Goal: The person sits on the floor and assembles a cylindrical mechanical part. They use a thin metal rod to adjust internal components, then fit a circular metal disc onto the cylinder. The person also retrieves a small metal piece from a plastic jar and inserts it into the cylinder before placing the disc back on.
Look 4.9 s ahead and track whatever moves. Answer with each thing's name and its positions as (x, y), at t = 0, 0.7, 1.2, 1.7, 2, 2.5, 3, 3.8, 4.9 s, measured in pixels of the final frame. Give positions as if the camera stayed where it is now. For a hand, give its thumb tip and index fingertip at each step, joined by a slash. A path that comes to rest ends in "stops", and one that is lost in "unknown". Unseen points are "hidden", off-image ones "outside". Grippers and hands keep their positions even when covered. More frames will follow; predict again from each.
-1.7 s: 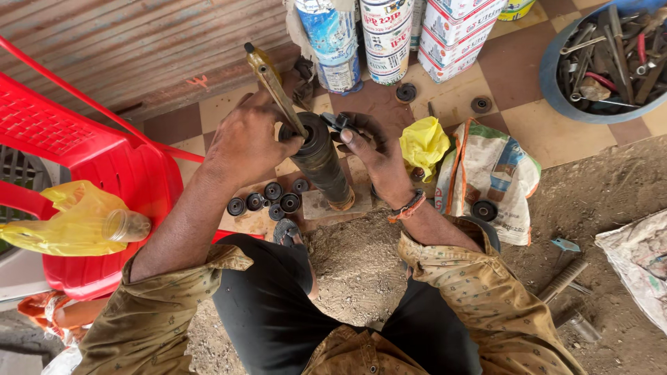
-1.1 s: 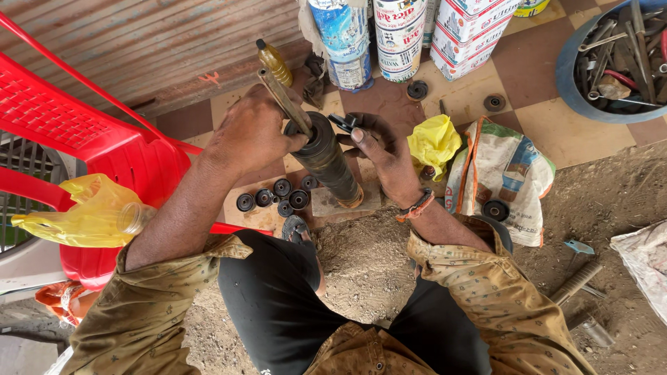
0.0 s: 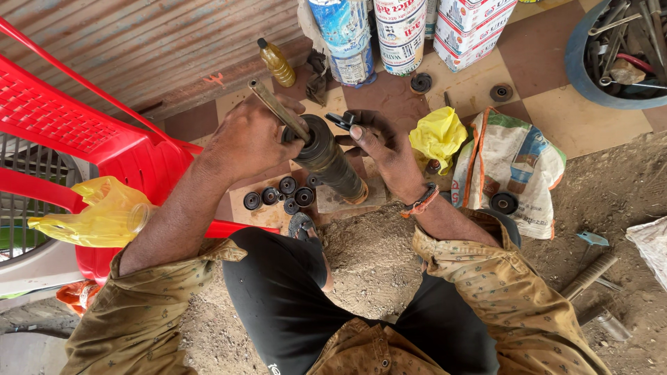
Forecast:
black disc with raised hub: (343, 122) (342, 120) (346, 116) (347, 117) (350, 117) (359, 117) (370, 122) hidden (488, 272)
clear plastic jar of small parts: (142, 217) (142, 217) (142, 217) (142, 217) (142, 217) (142, 217) (142, 217) (171, 213) (340, 247)
left hand: (298, 146)/(299, 120) (296, 143)/(299, 119) (297, 135)/(297, 102) (300, 130)/(295, 115) (301, 107)/(295, 94) (272, 53)/(263, 36) (175, 123)/(171, 122) (178, 212)/(173, 212) (324, 287)/(325, 277)
right hand: (358, 132)/(349, 120) (356, 131)/(349, 119) (360, 128)/(353, 115) (360, 127)/(353, 114) (362, 126)/(354, 113) (374, 128)/(370, 108) (384, 133)/(389, 107) (534, 128)/(496, 106) (492, 317)/(555, 294)

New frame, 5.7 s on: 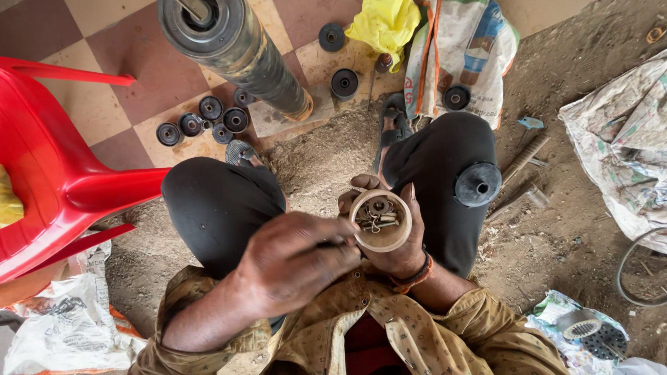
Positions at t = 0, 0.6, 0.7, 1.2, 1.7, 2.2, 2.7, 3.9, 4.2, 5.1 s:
clear plastic jar of small parts: (380, 221) (378, 225) (379, 226) (367, 224) (347, 199) (338, 195) (335, 194) (324, 191) (331, 190) (336, 184)
left hand: (360, 265)/(352, 256) (365, 242)/(362, 208) (357, 243)/(353, 188) (371, 252)/(366, 185) (363, 233)/(329, 169) (353, 221)/(317, 168) (352, 212)/(309, 167) (355, 197)/(295, 164) (353, 194)/(303, 166) (360, 193)/(306, 157)
right hand: (417, 185)/(357, 181) (416, 189)/(360, 186) (415, 184)/(355, 186) (404, 176)/(362, 168) (342, 230)/(352, 189) (333, 232)/(341, 184) (338, 233)/(337, 200) (339, 200)/(343, 171) (336, 201)/(329, 186) (343, 195)/(338, 186)

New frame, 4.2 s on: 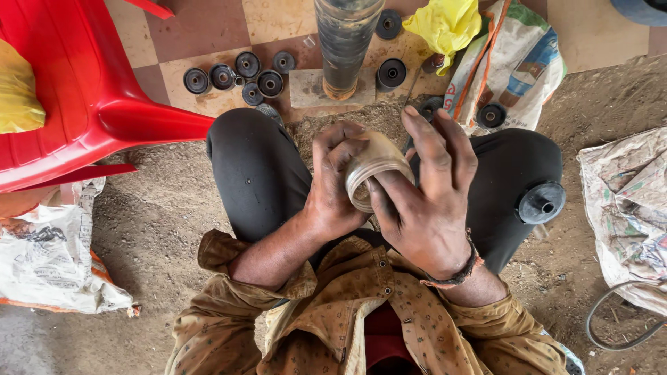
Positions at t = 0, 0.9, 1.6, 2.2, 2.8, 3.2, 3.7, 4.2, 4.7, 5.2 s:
clear plastic jar of small parts: (376, 172) (377, 168) (375, 168) (375, 169) (370, 164) (371, 163) (171, 89) (59, 83) (35, 88) (38, 89)
small metal piece: hidden hidden hidden (406, 171) (444, 160) (452, 159) hidden hidden hidden (381, 170)
left hand: (393, 181)/(359, 140) (398, 183)/(364, 132) (408, 179)/(370, 128) (407, 180)/(373, 128) (403, 182)/(365, 123) (403, 185)/(363, 122) (249, 89)/(172, 72) (106, 68)/(38, 90) (139, 106)/(69, 95) (379, 186)/(381, 160)
right hand: (379, 183)/(379, 166) (388, 179)/(389, 168) (390, 184)/(416, 174) (403, 180)/(412, 170) (445, 165)/(456, 158) (464, 166)/(456, 158) (491, 145)/(489, 139) (465, 136)/(460, 129) (409, 161)/(417, 137) (391, 170)/(402, 135)

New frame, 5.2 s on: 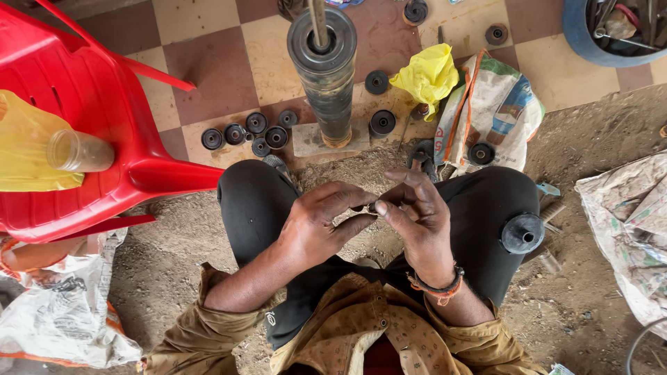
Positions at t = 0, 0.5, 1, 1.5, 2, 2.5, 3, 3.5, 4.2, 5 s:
black disc with raised hub: (522, 234) (522, 234) (522, 234) (522, 234) (522, 234) (522, 234) (522, 234) (512, 227) (532, 193) outside
small metal piece: (371, 207) (281, 19) outside hidden hidden hidden hidden hidden hidden hidden
left hand: (371, 222)/(370, 198) (298, 44)/(275, 32) outside outside outside outside (273, 39)/(256, 9) (279, 64)/(269, 38) (318, 79)/(279, 41) (385, 81)/(321, 14)
right hand: (381, 207)/(388, 175) (400, 188)/(394, 167) (399, 185)/(393, 170) (397, 186)/(391, 171) (402, 188)/(397, 172) (412, 191)/(409, 175) (537, 221)/(544, 208) (485, 231)/(518, 199) (586, 199)/(535, 169) outside

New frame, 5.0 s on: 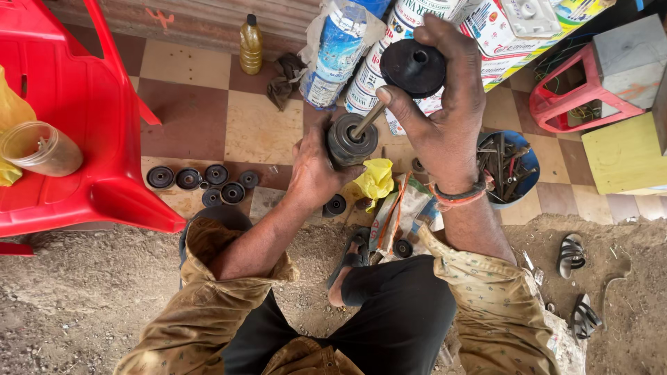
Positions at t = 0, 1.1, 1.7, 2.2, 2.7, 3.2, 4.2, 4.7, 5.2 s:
black disc with raised hub: (414, 67) (349, 136) (343, 137) (334, 139) (338, 142) (340, 153) (337, 146) (334, 142) (333, 142)
thin metal rod: (348, 214) (348, 214) (348, 214) (348, 214) (348, 214) hidden hidden (353, 175) (346, 178)
left hand: (361, 172)/(326, 111) (358, 173)/(326, 116) (347, 141)/(340, 119) (334, 145)/(327, 126) (343, 159)/(330, 145) (338, 175)/(333, 157) (339, 153)/(332, 139) (335, 147)/(330, 132) (336, 147)/(330, 134)
right hand: (378, 95)/(438, 27) (386, 115)/(477, 65) (417, 136)/(446, 111) (385, 176)/(391, 177) (338, 226)/(349, 224) (338, 226)/(349, 222) (367, 194)/(364, 194) (353, 199)/(351, 204) (345, 195)/(346, 202)

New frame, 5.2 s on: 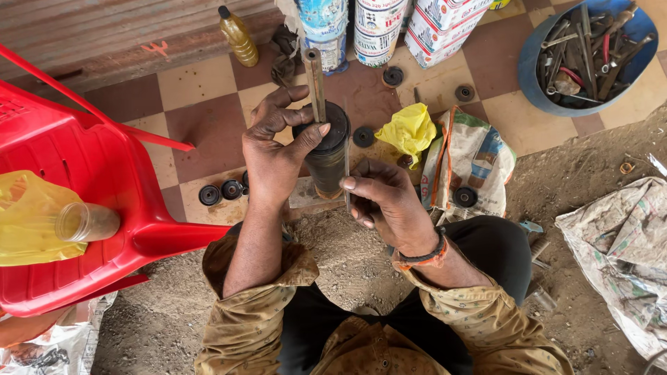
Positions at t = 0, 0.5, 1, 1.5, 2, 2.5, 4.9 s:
black disc with raised hub: (323, 126) (327, 129) (312, 125) (305, 124) (301, 123) (312, 123) (293, 111)
thin metal rod: (347, 161) (341, 158) (325, 160) (326, 157) (323, 159) (408, 136) hidden
round dark metal disc: (465, 197) (465, 197) (465, 197) (465, 197) (465, 197) (465, 197) (532, 79)
left hand: (328, 131)/(317, 118) (332, 135)/(319, 122) (314, 130)/(301, 120) (305, 127)/(291, 120) (305, 128)/(290, 119) (312, 128)/(298, 117) (297, 158)/(236, 108)
right hand: (351, 181)/(355, 187) (344, 179)/(347, 184) (329, 179)/(324, 179) (328, 178)/(327, 180) (327, 183)/(329, 187) (399, 152)/(397, 152) (553, 81)/(541, 67)

